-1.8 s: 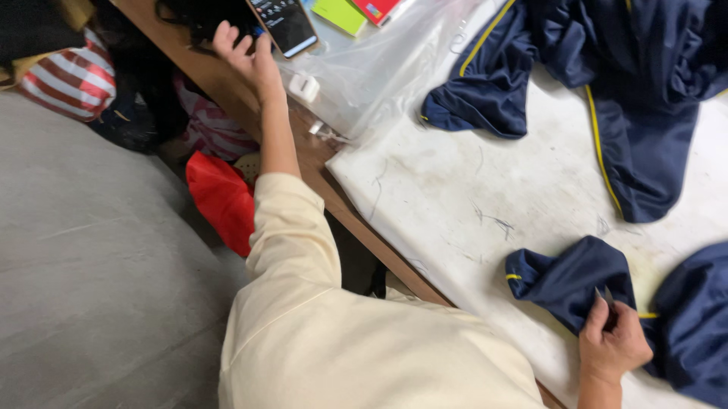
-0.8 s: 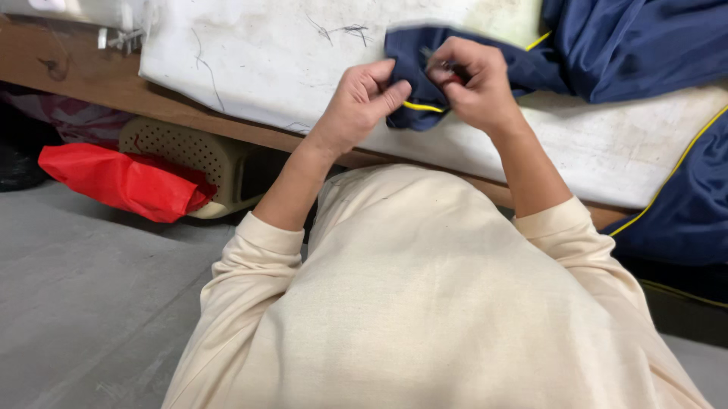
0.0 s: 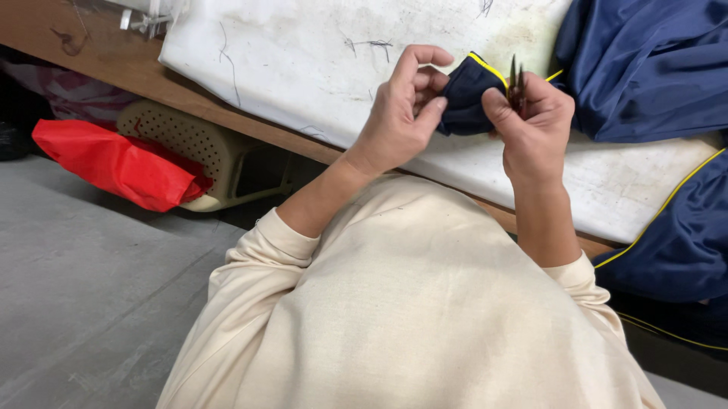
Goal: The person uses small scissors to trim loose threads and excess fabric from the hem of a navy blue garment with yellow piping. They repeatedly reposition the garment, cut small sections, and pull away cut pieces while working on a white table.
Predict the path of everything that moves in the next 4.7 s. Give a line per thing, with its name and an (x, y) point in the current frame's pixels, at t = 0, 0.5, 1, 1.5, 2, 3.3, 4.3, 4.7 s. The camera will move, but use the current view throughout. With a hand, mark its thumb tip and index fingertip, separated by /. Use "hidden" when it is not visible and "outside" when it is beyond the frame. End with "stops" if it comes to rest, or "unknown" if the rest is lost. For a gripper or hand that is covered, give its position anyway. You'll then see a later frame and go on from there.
navy track pants with yellow piping: (609, 80) (639, 77) (622, 86) (614, 83) (617, 82) (598, 76) (607, 88) (615, 94)
small thread snip scissors: (516, 89) (584, 76) (572, 22) (539, 89) (524, 101) (538, 109) (500, 83) (533, 112)
left hand: (447, 102)/(446, 55) (428, 103)/(446, 94) (454, 116)/(466, 87) (407, 86)/(407, 63) (410, 51)/(428, 42) (265, 28)/(258, 18) (446, 89)/(453, 66) (484, 123)/(497, 91)
right hand: (483, 95)/(495, 107) (541, 73)/(544, 90) (549, 21)/(554, 45) (523, 93)/(523, 78) (519, 104)/(530, 78) (523, 103)/(538, 101) (473, 86)/(475, 88) (507, 119)/(505, 115)

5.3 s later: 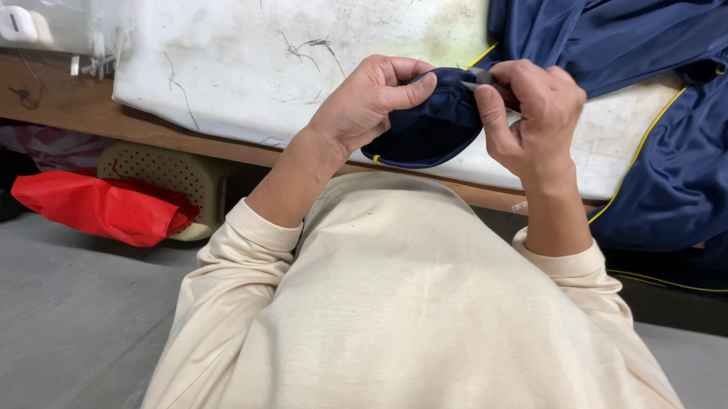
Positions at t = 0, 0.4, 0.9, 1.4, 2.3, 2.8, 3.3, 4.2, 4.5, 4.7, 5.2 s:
navy track pants with yellow piping: (569, 40) (571, 38) (568, 44) (567, 50) (581, 47) (612, 44) (577, 43) (603, 44) (590, 39) (573, 52) (568, 50)
small thread snip scissors: (491, 85) (482, 98) (486, 92) (486, 97) (506, 90) (560, 48) (485, 91) (554, 67) (524, 85) (493, 86) (477, 96)
left hand: (434, 82)/(449, 86) (438, 81)/(450, 91) (448, 79)/(459, 87) (449, 83)/(454, 93) (453, 67)/(463, 91) (438, 64)/(457, 78) (440, 69)/(456, 84) (444, 74)/(458, 88) (426, 59)/(444, 75) (423, 58)/(439, 74) (431, 60)/(445, 82)
right hand: (480, 80)/(493, 85) (464, 96)/(487, 98) (470, 92)/(490, 95) (476, 97)/(494, 101) (472, 89)/(494, 85) (512, 67)/(505, 75) (468, 87)/(490, 91) (487, 84)/(497, 81) (487, 66)/(501, 56) (472, 93)/(487, 80) (454, 93)/(482, 97)

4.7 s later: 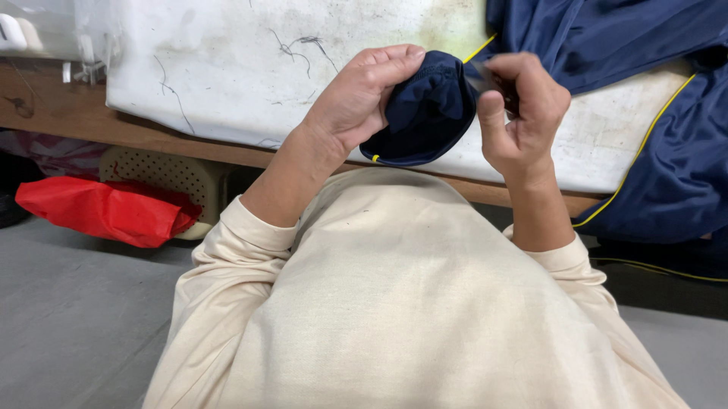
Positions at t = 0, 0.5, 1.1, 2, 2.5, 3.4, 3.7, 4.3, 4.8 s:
navy track pants with yellow piping: (574, 43) (569, 41) (569, 43) (622, 40) (587, 40) (574, 41) (574, 41) (590, 43) (563, 38)
small thread snip scissors: (491, 82) (475, 92) (478, 90) (552, 13) (519, 31) (475, 80) (479, 75) (532, 37) (511, 102)
left hand: (419, 54)/(435, 70) (426, 56)/(442, 78) (430, 53)/(443, 79) (428, 50)/(446, 67) (412, 110)/(412, 74) (457, 85)/(464, 51) (457, 86)/(466, 51) (398, 80)/(394, 15) (388, 54)/(395, 36)
right hand: (469, 90)/(486, 75) (451, 91)/(480, 93) (455, 87)/(484, 93) (510, 36)/(502, 43) (507, 40)/(493, 56) (468, 73)/(482, 84) (468, 73)/(483, 84) (495, 52)/(498, 61) (471, 105)/(492, 104)

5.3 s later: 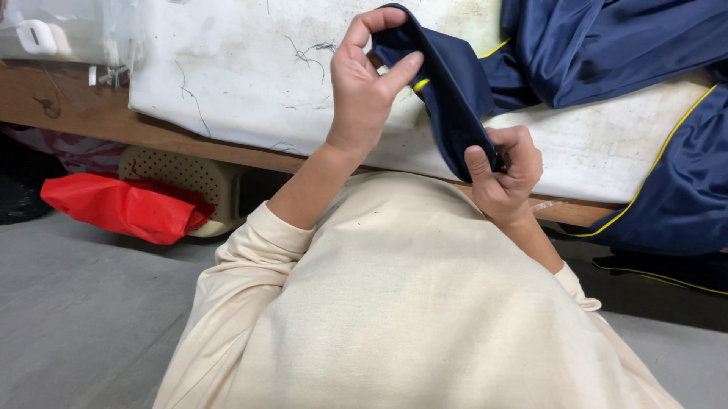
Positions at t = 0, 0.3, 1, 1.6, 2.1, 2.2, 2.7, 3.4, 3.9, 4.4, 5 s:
navy track pants with yellow piping: (574, 55) (574, 52) (574, 53) (580, 55) (580, 54) (581, 54) (586, 56) (582, 52) (581, 48) outside (502, 22)
small thread snip scissors: (500, 157) (546, 101) (496, 125) (481, 113) (484, 113) (480, 112) (481, 115) (483, 105) (488, 98) (682, 39) (486, 165)
left hand: (419, 62)/(410, 13) (412, 105)/(417, 22) (438, 111)/(437, 22) (438, 100)/(427, 13) (441, 98)/(428, 10) (442, 99)/(430, 12) (439, 105)/(434, 16) (436, 96)/(428, 3) (408, 96)/(414, 11) (288, 18)/outside (315, 42)/(342, 37)
right hand: (474, 144)/(490, 147) (521, 94)/(524, 104) (446, 109)/(464, 107) (462, 108)/(481, 112) (462, 108)/(478, 117) (460, 110)/(479, 117) (452, 96)/(470, 91) (465, 95)/(486, 104) (478, 87)/(492, 99) (652, 23)/outside (490, 159)/(482, 150)

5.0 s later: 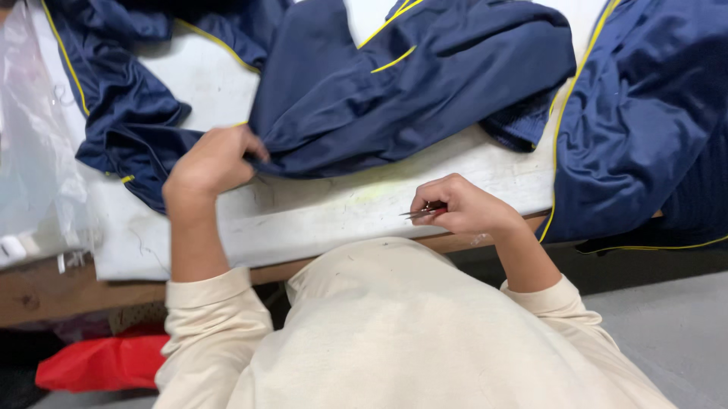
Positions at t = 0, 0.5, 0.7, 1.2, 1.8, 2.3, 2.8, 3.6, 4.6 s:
navy track pants with yellow piping: (392, 97) (377, 113) (385, 130) (376, 154) (357, 138) (349, 131) (349, 127) (349, 127) (327, 120)
small thread snip scissors: (428, 211) (423, 80) (440, 93) (423, 121) (389, 166) (404, 149) (406, 151) (411, 140) (376, 174)
left hand: (246, 164)/(268, 151) (357, 55)/(354, 32) (378, 108)/(376, 81) (366, 145)/(373, 130) (367, 153)/(361, 156) (357, 154)/(362, 150) (367, 157)/(370, 153) (367, 172)/(367, 165) (344, 168)/(339, 135)
right hand: (429, 204)/(418, 201) (399, 83)/(396, 80) (416, 98)/(419, 69) (385, 131)/(390, 128) (370, 138)/(372, 144) (387, 147)/(405, 149) (381, 147)/(408, 151) (373, 142)/(385, 131) (344, 170)/(336, 154)

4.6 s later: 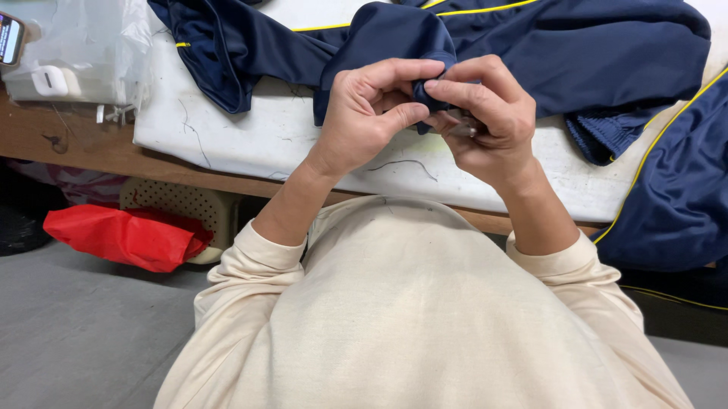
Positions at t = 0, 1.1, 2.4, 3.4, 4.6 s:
navy track pants with yellow piping: (432, 45) (445, 54) stops
small thread snip scissors: (461, 123) (456, 103) (459, 104) (468, 101) (468, 84)
left hand: (426, 107)/(437, 68) (428, 105)/(425, 62) (435, 104)/(434, 63) (439, 95)/(439, 49) (419, 94)/(421, 55)
right hand: (425, 110)/(431, 86) (444, 99)/(457, 105) (455, 101)/(460, 110) (455, 94)/(470, 105) (473, 79)/(479, 86)

